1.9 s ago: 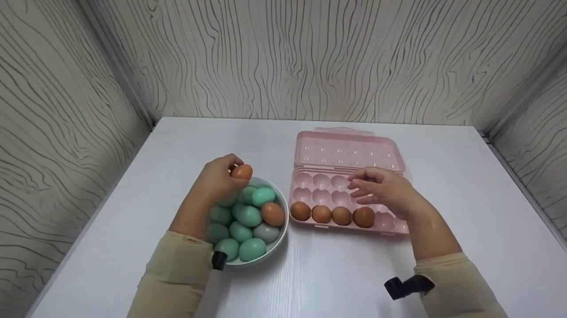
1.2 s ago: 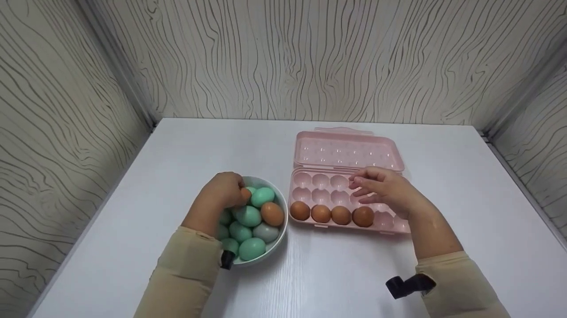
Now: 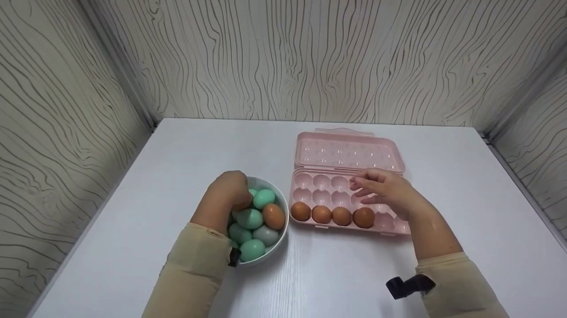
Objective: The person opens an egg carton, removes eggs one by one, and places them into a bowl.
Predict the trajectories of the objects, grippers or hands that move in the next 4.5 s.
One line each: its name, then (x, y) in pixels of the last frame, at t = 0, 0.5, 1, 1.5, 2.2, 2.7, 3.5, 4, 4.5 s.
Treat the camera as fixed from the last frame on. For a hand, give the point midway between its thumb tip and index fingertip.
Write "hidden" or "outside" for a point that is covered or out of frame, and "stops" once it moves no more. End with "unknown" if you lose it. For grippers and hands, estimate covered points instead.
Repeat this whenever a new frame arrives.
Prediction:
brown egg: (363, 217) (363, 217) (363, 217) (363, 217) (361, 218) (362, 217) (361, 198) (344, 193) (337, 196)
left hand: (254, 204) (264, 185) (294, 182) (319, 191) (331, 199) (328, 199) (338, 202) (348, 201) (349, 200)
right hand: (359, 189) (361, 187) (366, 190) (369, 204) (364, 220) (366, 224) (364, 203) (347, 200) (339, 202)

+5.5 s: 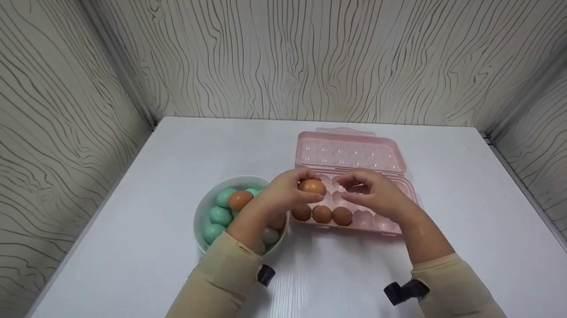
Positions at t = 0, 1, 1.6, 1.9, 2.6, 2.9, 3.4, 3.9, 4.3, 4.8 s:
brown egg: (312, 188) (241, 196) (224, 208) (225, 217) stops
left hand: (329, 198) (253, 205) (232, 214) (231, 223) (235, 215) (245, 198) (274, 185) (302, 185) (317, 192) (322, 198)
right hand: (345, 198) (357, 193) (357, 194) (356, 195) (357, 195) (357, 195) (357, 197) (351, 204) (345, 211) (344, 220)

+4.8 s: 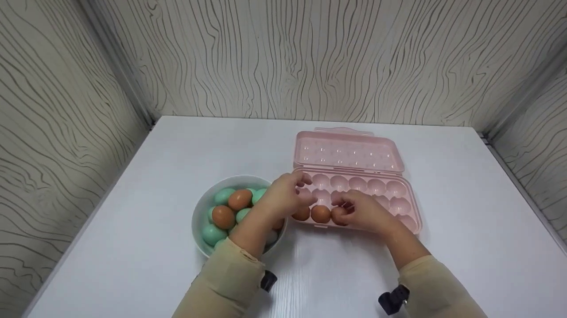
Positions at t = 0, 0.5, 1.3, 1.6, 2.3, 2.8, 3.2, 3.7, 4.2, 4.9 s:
brown egg: (339, 216) (340, 214) (343, 200) (341, 193) (328, 192) (323, 192) (312, 190) (279, 189) (261, 212) (257, 230)
left hand: (321, 198) (321, 199) (324, 199) (330, 202) (339, 200) (337, 202) (324, 200) (292, 199) (269, 221) (267, 241)
right hand: (342, 220) (342, 223) (345, 206) (344, 197) (335, 196) (331, 196) (336, 193) (341, 191) stops

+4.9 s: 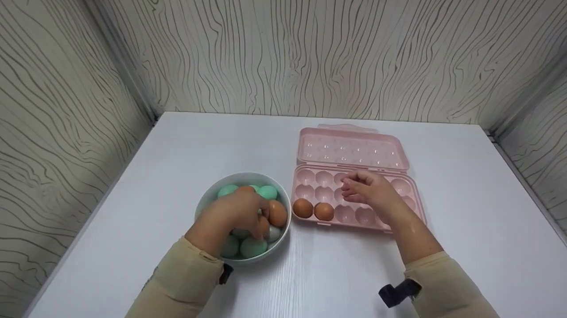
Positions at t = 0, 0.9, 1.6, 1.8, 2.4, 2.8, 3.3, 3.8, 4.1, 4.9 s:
left hand: (270, 239) (270, 237) (279, 214) (289, 202) (321, 200) (336, 211) stops
right hand: (348, 189) (348, 190) (348, 188) (347, 188) (356, 188) (384, 184) (416, 190) (423, 201) (424, 208) (425, 213)

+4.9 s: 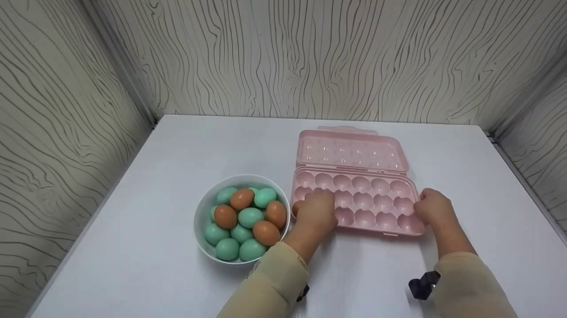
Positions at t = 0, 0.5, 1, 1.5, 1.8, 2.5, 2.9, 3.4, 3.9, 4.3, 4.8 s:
brown egg: hidden (335, 202) (319, 188) (285, 185) (263, 193) (245, 223) (240, 232) stops
left hand: (336, 216) (345, 211) (330, 194) (300, 190) (278, 201) (252, 227) (252, 234) (257, 224) (286, 200) (318, 209) (323, 215)

